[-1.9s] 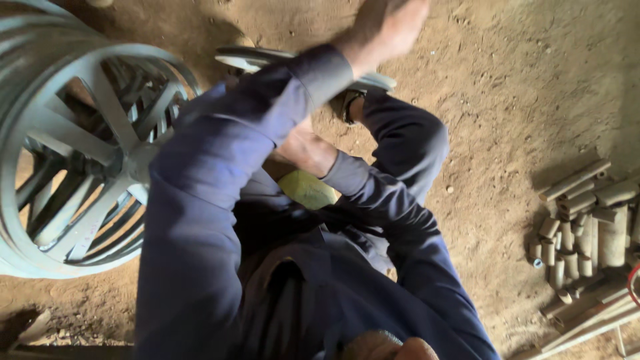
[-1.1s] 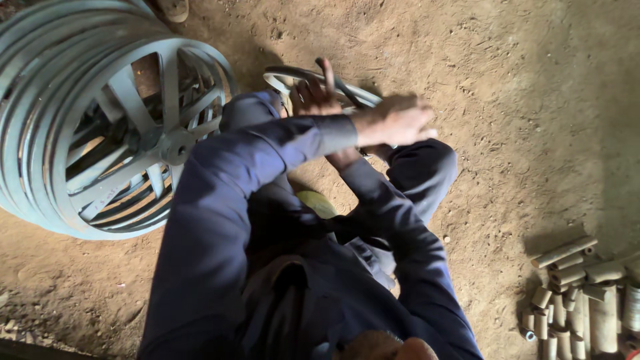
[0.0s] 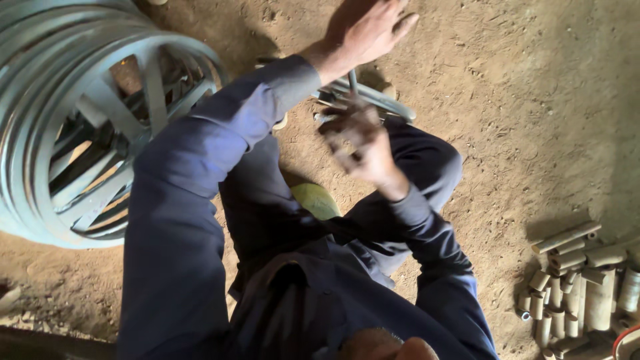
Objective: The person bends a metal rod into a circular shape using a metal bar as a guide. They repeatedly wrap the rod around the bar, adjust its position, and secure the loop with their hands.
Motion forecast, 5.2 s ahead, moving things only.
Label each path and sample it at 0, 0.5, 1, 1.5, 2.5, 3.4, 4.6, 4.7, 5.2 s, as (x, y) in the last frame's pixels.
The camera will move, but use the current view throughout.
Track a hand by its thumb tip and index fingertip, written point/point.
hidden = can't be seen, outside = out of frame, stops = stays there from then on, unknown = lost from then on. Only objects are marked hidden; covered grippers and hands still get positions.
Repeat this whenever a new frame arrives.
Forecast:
T-handle tap wrench with metal rod handle: (352, 76) (363, 79) (353, 88) (361, 96) (358, 84) (349, 88) (367, 48) (367, 52) (358, 80)
light blue spoked metal wheel: (342, 95) (338, 84) (323, 99) (337, 114) (356, 102) (328, 101) (345, 92) (353, 92) (364, 99)
left hand: (430, 12)/outside (446, 129)/(441, 124) (441, 127)/(443, 119) (392, 36)/(421, 20) (473, 37)/(448, 34) (457, 136)/(461, 120) outside outside (458, 56)/(446, 48)
right hand: (330, 141)/(326, 136) (289, 21)/(300, 3) (275, 42)/(281, 23) (321, 168)/(310, 157) (291, 124)/(287, 107) (271, 75)/(271, 53) (365, 73)/(378, 34) (359, 78)/(378, 32) (280, 89)/(284, 78)

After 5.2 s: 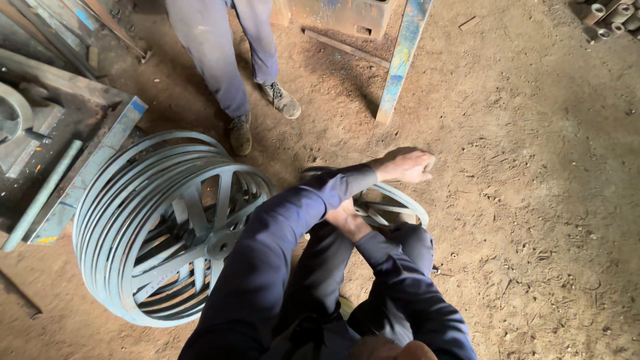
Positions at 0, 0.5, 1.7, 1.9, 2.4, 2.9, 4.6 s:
light blue spoked metal wheel: (370, 204) (359, 197) (343, 193) (347, 194) (358, 195) (356, 195) (358, 189)
left hand: (439, 174)/(429, 169) (428, 195)/(430, 174) (380, 174)/(373, 155) (384, 183)/(359, 155) (362, 165)/(379, 173) (381, 173)/(367, 160) (353, 169)/(372, 164)
right hand: (307, 196)/(310, 188) (309, 185)/(306, 170) (367, 198)/(365, 187) (364, 198)/(364, 178) (361, 199)/(365, 192) (365, 197)/(366, 186) (370, 179)/(373, 170)

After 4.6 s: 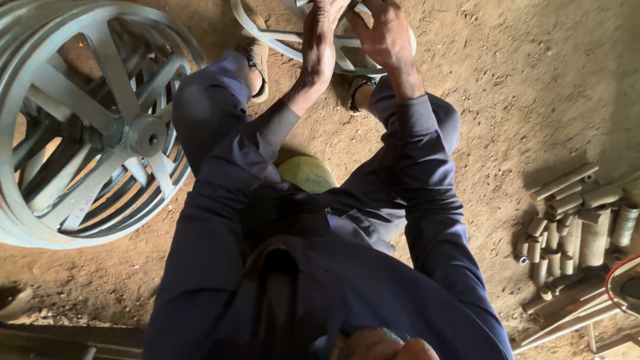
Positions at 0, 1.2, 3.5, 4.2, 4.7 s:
light blue spoked metal wheel: (325, 30) (316, 35) hidden (327, 58) (331, 54)
left hand: outside (346, 59)/(340, 16) unknown
right hand: (343, 9)/outside (344, 58)/(338, 23) unknown

